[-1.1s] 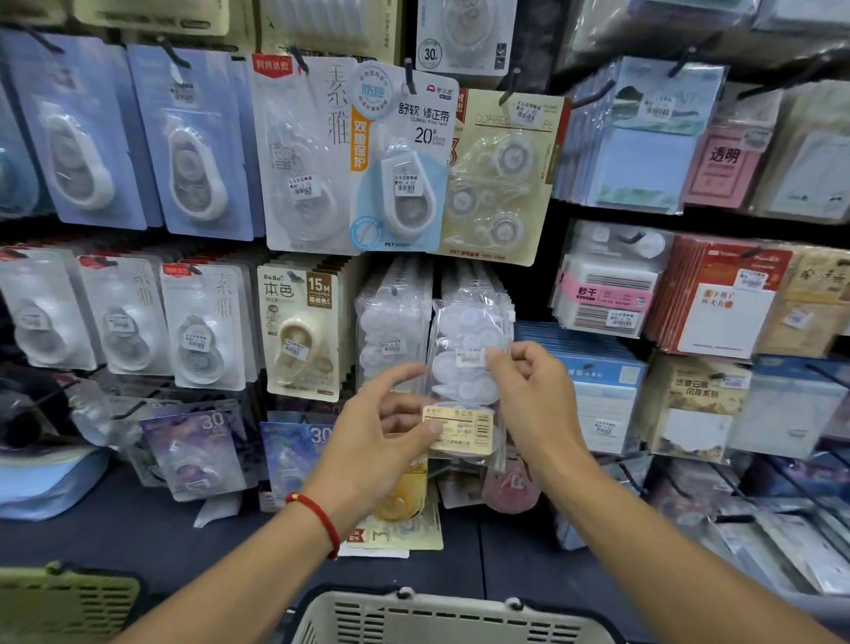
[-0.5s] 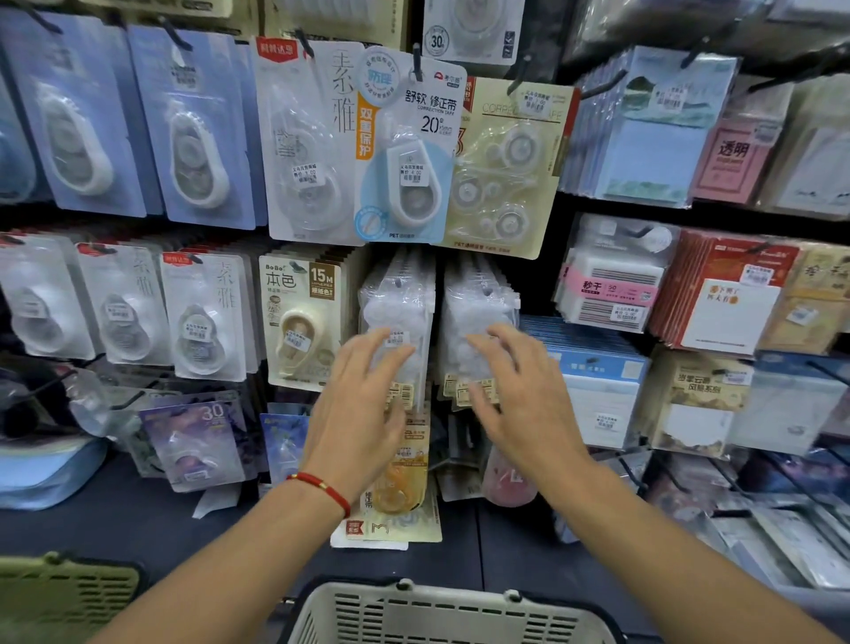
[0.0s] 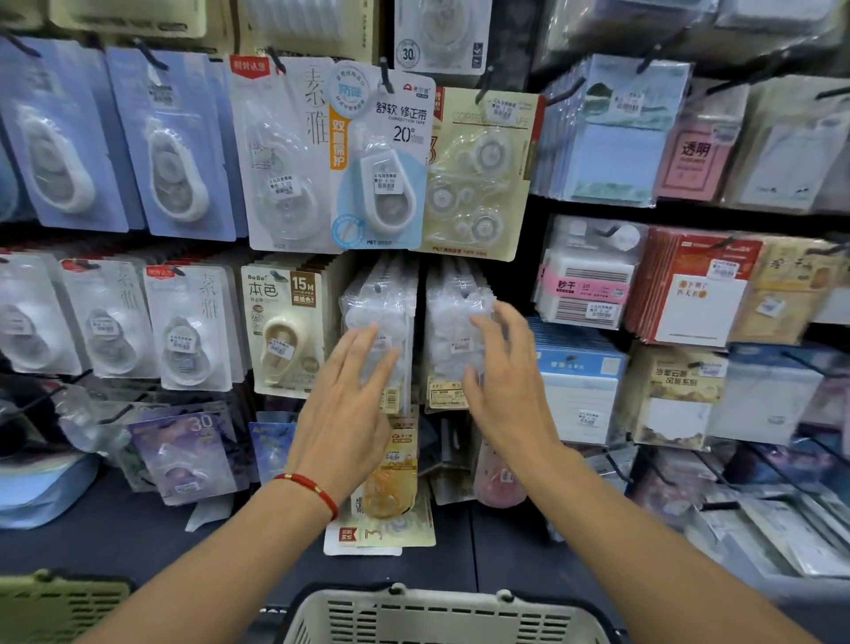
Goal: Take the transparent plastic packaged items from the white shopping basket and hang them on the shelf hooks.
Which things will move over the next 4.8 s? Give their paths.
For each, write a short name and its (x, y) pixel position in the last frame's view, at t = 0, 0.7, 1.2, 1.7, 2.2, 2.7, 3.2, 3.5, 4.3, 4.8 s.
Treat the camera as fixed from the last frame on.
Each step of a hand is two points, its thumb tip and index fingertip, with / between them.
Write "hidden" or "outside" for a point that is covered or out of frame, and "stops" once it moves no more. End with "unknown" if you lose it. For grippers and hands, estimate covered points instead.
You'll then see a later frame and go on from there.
clear correction tape multipack with yellow label: (379, 345) (386, 337) (359, 338) (463, 364) (462, 342) (459, 352) stops
left hand: (376, 410)/(393, 346) (412, 363)/(361, 295) (356, 331)/(339, 305) (438, 328)/(425, 294) (411, 383)/(409, 328) (428, 397)/(430, 335) (360, 394)/(365, 333) (352, 392)/(370, 331) (204, 366)/(218, 303) (197, 372)/(207, 305)
right hand: (479, 367)/(476, 317) (449, 364)/(465, 314) (450, 372)/(453, 320) (493, 339)/(491, 323) (466, 380)/(461, 323) (469, 384)/(483, 316) (448, 404)/(442, 347) (443, 400)/(435, 342) (272, 376)/(271, 296) (301, 373)/(290, 303)

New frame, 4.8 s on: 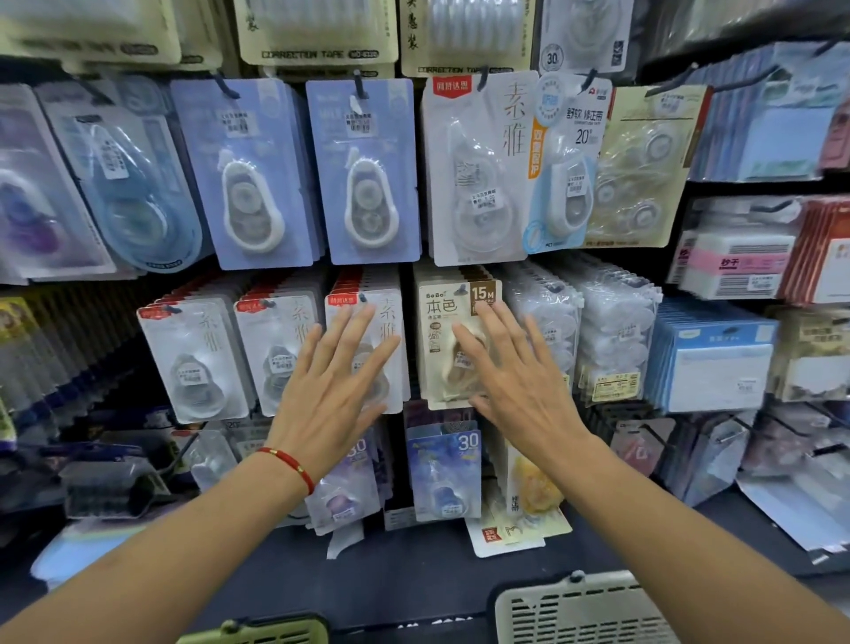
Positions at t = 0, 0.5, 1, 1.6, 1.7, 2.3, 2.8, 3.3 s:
left hand: (377, 399)/(386, 330) (373, 409)/(374, 333) (361, 419)/(354, 341) (350, 415)/(347, 340) (344, 415)/(343, 342) (248, 410)/(256, 350) (197, 400)/(204, 338) (178, 415)/(188, 356)
right hand: (478, 384)/(465, 317) (494, 383)/(472, 316) (383, 386)/(405, 317) (380, 400)/(368, 327) (382, 400)/(371, 326) (311, 384)/(284, 326) (356, 401)/(351, 335) (362, 395)/(365, 334)

